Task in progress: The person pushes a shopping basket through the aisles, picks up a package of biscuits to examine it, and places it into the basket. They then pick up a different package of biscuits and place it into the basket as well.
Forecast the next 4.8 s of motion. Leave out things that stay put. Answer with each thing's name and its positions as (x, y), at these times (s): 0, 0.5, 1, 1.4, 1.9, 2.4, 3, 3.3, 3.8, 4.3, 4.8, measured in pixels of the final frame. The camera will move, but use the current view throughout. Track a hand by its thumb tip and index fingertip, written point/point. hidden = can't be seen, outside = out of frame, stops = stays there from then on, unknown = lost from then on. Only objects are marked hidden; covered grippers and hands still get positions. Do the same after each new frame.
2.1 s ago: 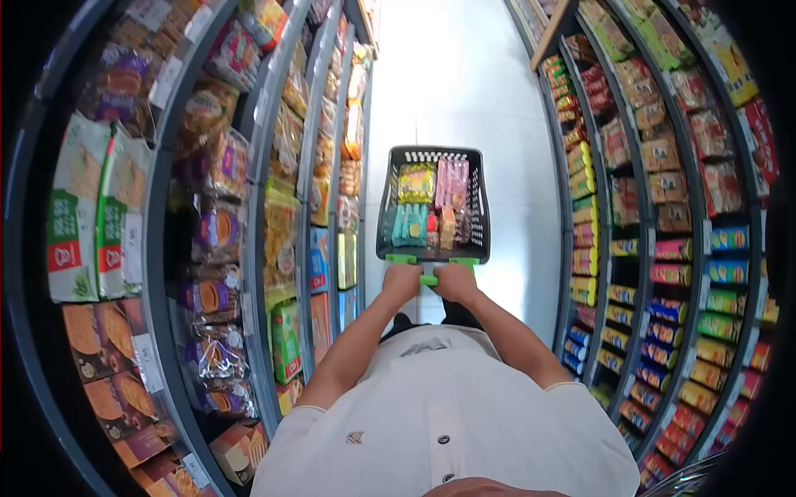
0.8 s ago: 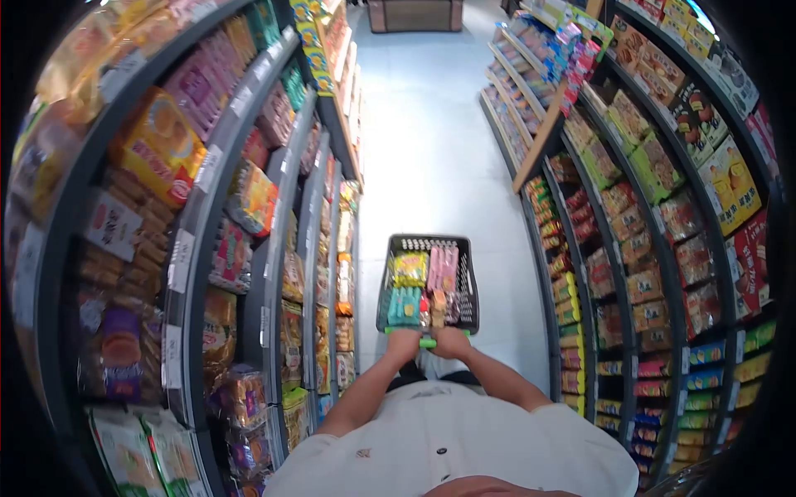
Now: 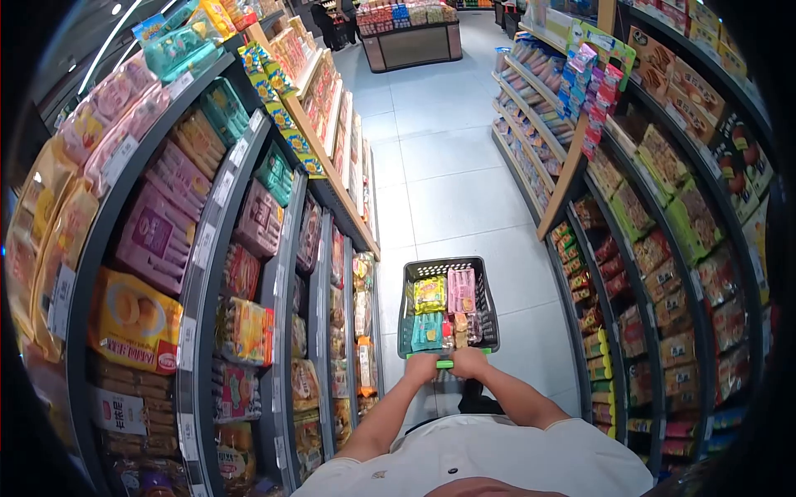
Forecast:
black shopping basket with green handle: (446, 308) (444, 247) (428, 206) (428, 180) (438, 145) (430, 128) (412, 114) (413, 112) (426, 113) (421, 111) (408, 115)
left hand: (434, 365)/(437, 363) (429, 309)/(431, 307) (423, 261)/(427, 261) (422, 230)/(427, 231) (429, 190)/(430, 192) (427, 168)/(430, 169) (420, 146)/(422, 147) (428, 139)/(429, 140) (467, 127)/(465, 130) (453, 116)/(454, 121) (430, 114)/(430, 119)
right hand: (452, 370)/(455, 365) (446, 310)/(449, 307) (438, 260)/(446, 257) (438, 230)/(445, 231) (443, 185)/(447, 186) (442, 162)/(445, 164) (430, 140)/(436, 141) (437, 136)/(441, 137) (464, 115)/(462, 118) (441, 108)/(440, 111) (418, 112)/(416, 114)

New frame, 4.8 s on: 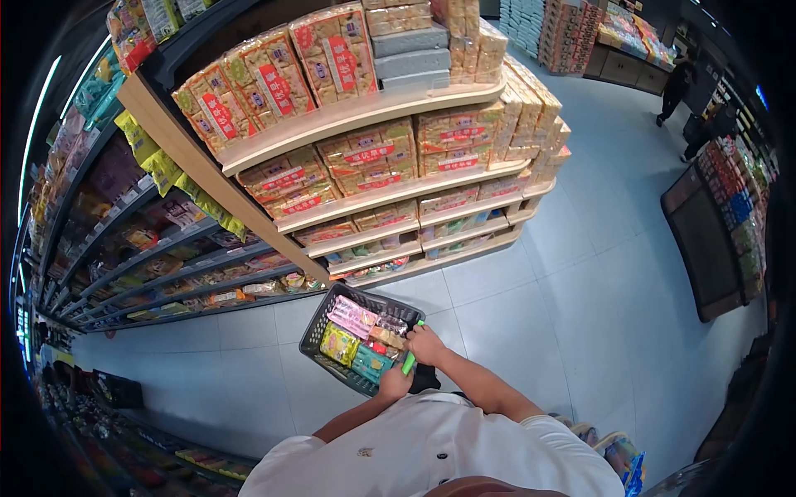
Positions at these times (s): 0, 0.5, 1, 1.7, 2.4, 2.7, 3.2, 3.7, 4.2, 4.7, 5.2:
black shopping basket with green handle: (361, 339) (348, 338) (350, 339) (329, 349) stops
clear biscuit package with red label: (336, 56) (336, 56) (336, 56) (335, 56) (338, 48) (362, 26) (389, 182) (389, 196) (390, 209) (390, 210) (383, 216)
left hand: (411, 370)/(405, 370) (395, 371)/(390, 372) (397, 356)/(393, 358) (379, 338)/(374, 345) (377, 333)/(363, 335) (356, 288)/(335, 286) (355, 207)/(343, 198) (343, 225)/(352, 214) (347, 235)/(364, 224) (346, 233)/(366, 222) (340, 241)/(349, 235)
right hand: (413, 350)/(411, 346) (401, 349)/(399, 346) (413, 297)/(405, 290) (321, 26)/outside (336, 29)/outside (391, 9)/outside (415, 130)/(409, 125) (461, 156)/(423, 158) (431, 171)/(406, 178) (425, 175)/(403, 182) (441, 165)/(411, 177)

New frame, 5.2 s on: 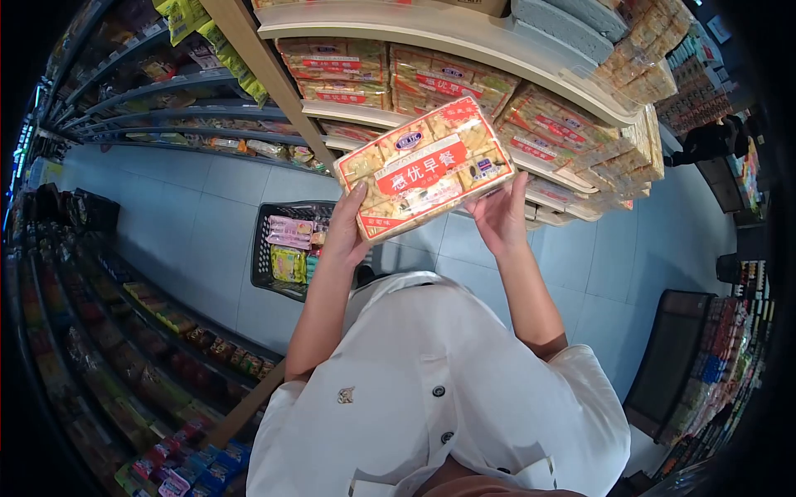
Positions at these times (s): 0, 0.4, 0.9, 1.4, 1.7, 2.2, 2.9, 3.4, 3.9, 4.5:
clear biscuit package with red label: (424, 169) (417, 199) (435, 195) (423, 189) (425, 191) (430, 201) (425, 226) (364, 233) (299, 219) (307, 253)
left hand: (359, 182)/(375, 173) (376, 228)/(353, 182) (394, 241)/(366, 176) (361, 190)/(370, 184) (361, 192)/(377, 191) (371, 208)/(393, 206) (381, 238)/(374, 226) (320, 246)/(313, 229) (329, 292)/(315, 282) (340, 271)/(338, 263)
right hand: (527, 169)/(483, 150) (475, 203)/(473, 176) (479, 211)/(480, 171) (501, 172)/(480, 166) (506, 165)/(478, 165) (501, 166)/(472, 178) (495, 188)/(464, 194) (411, 216)/(406, 200) (305, 205)/(309, 184) (307, 248)/(312, 229)

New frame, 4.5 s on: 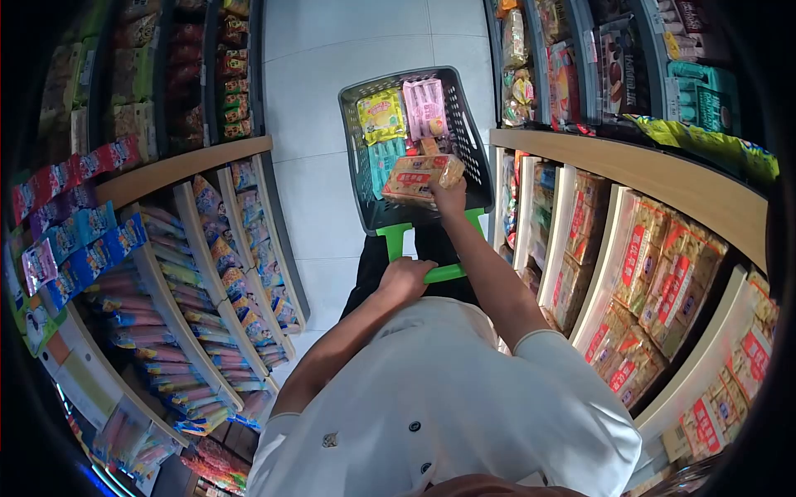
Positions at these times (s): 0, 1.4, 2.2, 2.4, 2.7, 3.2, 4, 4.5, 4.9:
black shopping basket with green handle: (414, 147) (423, 126) (426, 82) (434, 63) (423, 72) (422, 54) (422, 1) outside outside
clear biscuit package with red label: (422, 180) (395, 177) (415, 125) (419, 113) (426, 95) (422, 69) outside outside outside
left hand: (427, 276)/(434, 266) (405, 254)/(410, 237) (682, 220)/(699, 158) unknown
right hand: (429, 182)/(453, 175) (429, 249)/(434, 244) (430, 193)/(437, 181) (434, 187)/(437, 173) (438, 170)/(438, 162) (437, 136)/(438, 129) (431, 37)/(440, 34) outside outside

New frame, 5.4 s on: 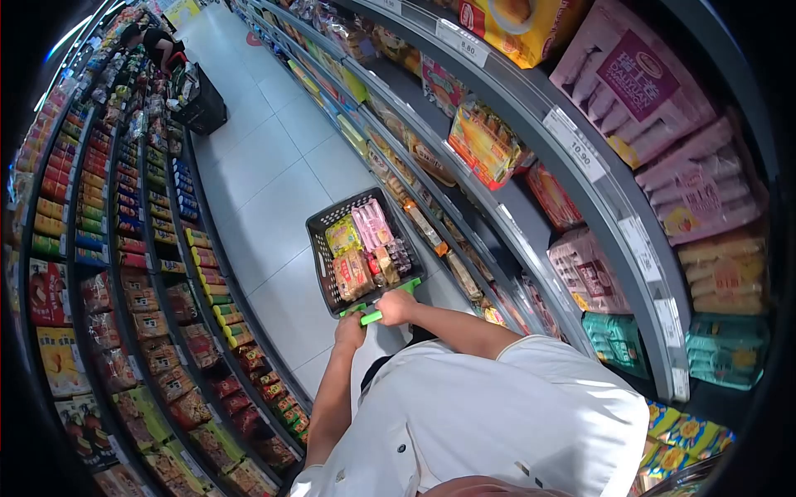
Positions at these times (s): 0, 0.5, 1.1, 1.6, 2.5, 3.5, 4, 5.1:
black shopping basket with green handle: (363, 252) (355, 229) (330, 204) (310, 189) (294, 146) (271, 107) (264, 102) (256, 74)
clear biscuit package with red label: (353, 275) (348, 253) (320, 225) (297, 209) (283, 165) (261, 122) (253, 117) (249, 85)
left hand: (365, 322)/(363, 315) (359, 302)/(357, 294) (339, 269)/(338, 261) (323, 250)/(325, 242) (302, 198)/(304, 190) (272, 148)/(277, 144) (267, 137)/(273, 133) (253, 106)/(256, 105)
right hand: (382, 319)/(385, 314) (375, 293)/(379, 289) (357, 258)/(359, 254) (340, 240)/(343, 235) (316, 184)/(320, 180) (285, 131)/(289, 130) (278, 125)/(284, 122) (261, 90)/(265, 90)

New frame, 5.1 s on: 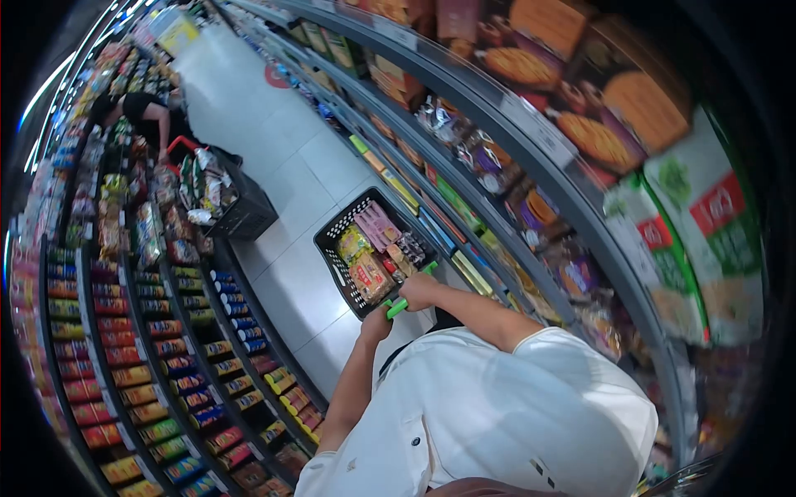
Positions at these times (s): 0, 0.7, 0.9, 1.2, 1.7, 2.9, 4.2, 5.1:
black shopping basket with green handle: (374, 251) (339, 218) (329, 211) (323, 203) (310, 191) (284, 138) (260, 117) (255, 97)
clear biscuit package with red label: (368, 275) (335, 242) (326, 235) (319, 227) (302, 212) (279, 156) (251, 131) (248, 110)
left hand: (390, 317)/(391, 308) (354, 285)/(356, 278) (348, 277)/(348, 269) (338, 263)/(338, 252) (321, 250)/(324, 241) (294, 183)/(300, 180) (266, 148)/(271, 146) (260, 126)/(266, 123)
right hand: (410, 307)/(412, 299) (370, 268)/(374, 262) (360, 260)/(364, 254) (352, 251)/(354, 245) (335, 239)/(339, 234) (305, 163)/(310, 160) (275, 134)/(281, 129) (267, 110)/(272, 108)

